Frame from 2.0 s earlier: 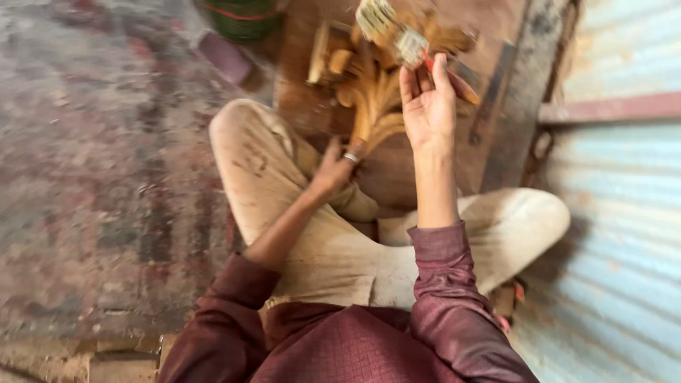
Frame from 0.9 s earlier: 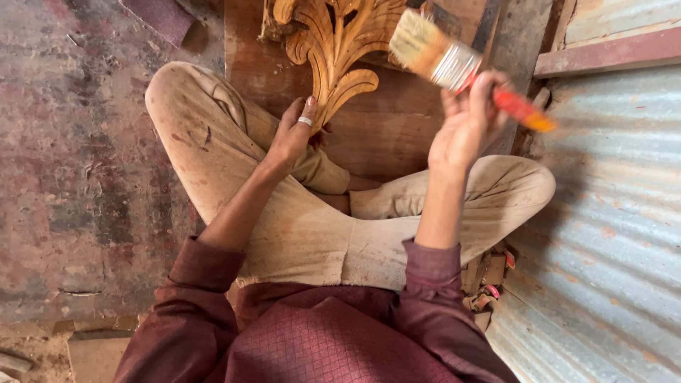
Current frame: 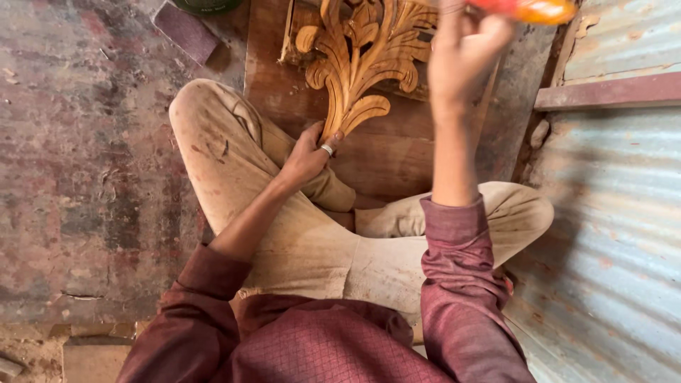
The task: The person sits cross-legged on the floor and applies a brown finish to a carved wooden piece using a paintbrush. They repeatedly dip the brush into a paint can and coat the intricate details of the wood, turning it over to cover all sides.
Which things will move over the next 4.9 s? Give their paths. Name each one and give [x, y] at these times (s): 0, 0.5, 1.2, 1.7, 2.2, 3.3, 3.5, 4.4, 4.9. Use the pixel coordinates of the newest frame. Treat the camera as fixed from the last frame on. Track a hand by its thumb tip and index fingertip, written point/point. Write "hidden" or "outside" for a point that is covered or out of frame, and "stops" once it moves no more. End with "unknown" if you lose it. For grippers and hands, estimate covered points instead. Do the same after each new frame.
carved wooden floral ornament: [360, 59] [351, 61] [373, 46] [369, 59] [359, 52] [359, 61] stops
paintbrush with red and yellow handle: [495, 5] [362, 32] [321, 89] [298, 98] [355, 103] [371, 107] [355, 146] [389, 118] [435, 103]
left hand: [339, 135]/[336, 139] [318, 115]/[333, 130] [308, 114]/[330, 132] [318, 128]/[321, 106] [293, 111]/[339, 126] [288, 108]/[337, 121] [288, 108]/[334, 118] [301, 113]/[340, 124] [328, 125]/[341, 131]
right hand: outside [364, 29]/[372, 30] [305, 86]/[307, 80] [300, 103]/[292, 94] [343, 102]/[346, 101] [365, 119]/[368, 116] [362, 132]/[363, 135] [390, 107]/[392, 107] [424, 91]/[428, 89]

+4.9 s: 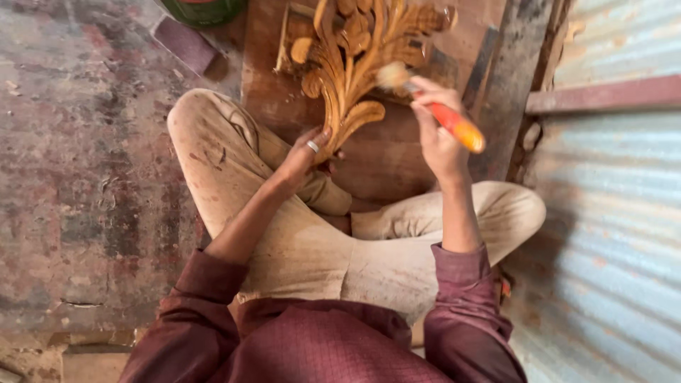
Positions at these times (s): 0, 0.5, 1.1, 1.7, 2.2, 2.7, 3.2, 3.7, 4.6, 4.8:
carved wooden floral ornament: [356, 66] [355, 65] [354, 61] [353, 55] [356, 58] [365, 57] [345, 70] [350, 72] [357, 67] [369, 59]
paintbrush with red and yellow handle: [430, 103] [468, 77] [423, 30] outside outside [525, 1] [367, 49] [396, 81] [349, 106] [268, 55]
left hand: [326, 127]/[339, 133] [331, 134]/[337, 135] [334, 139]/[336, 141] [333, 139]/[335, 138] [329, 152]/[322, 138] [326, 156]/[320, 130] [328, 143]/[334, 137] [297, 123]/[337, 141] [296, 127]/[335, 133] [301, 127]/[334, 139]
right hand: [419, 92]/[423, 90] [451, 64]/[453, 64] [415, 22]/[417, 21] outside outside outside [356, 59]/[343, 48] [385, 93]/[383, 99] [336, 113]/[336, 104] [258, 54]/[252, 46]

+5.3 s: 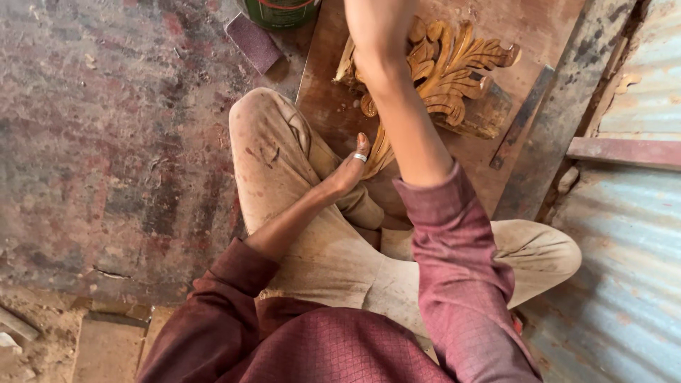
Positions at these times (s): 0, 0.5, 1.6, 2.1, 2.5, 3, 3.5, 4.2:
carved wooden floral ornament: [424, 83] [423, 84] [66, 142] [146, 139] [139, 133] stops
paintbrush with red and yellow handle: [339, 34] [337, 4] hidden hidden hidden outside hidden hidden
left hand: [362, 138]/[377, 144] [357, 137]/[376, 160] [129, 218]/[162, 210] [185, 189]/[174, 212] [352, 146]/[359, 130] [413, 159]/[406, 158] [419, 379]/[425, 359] [414, 377]/[426, 359]

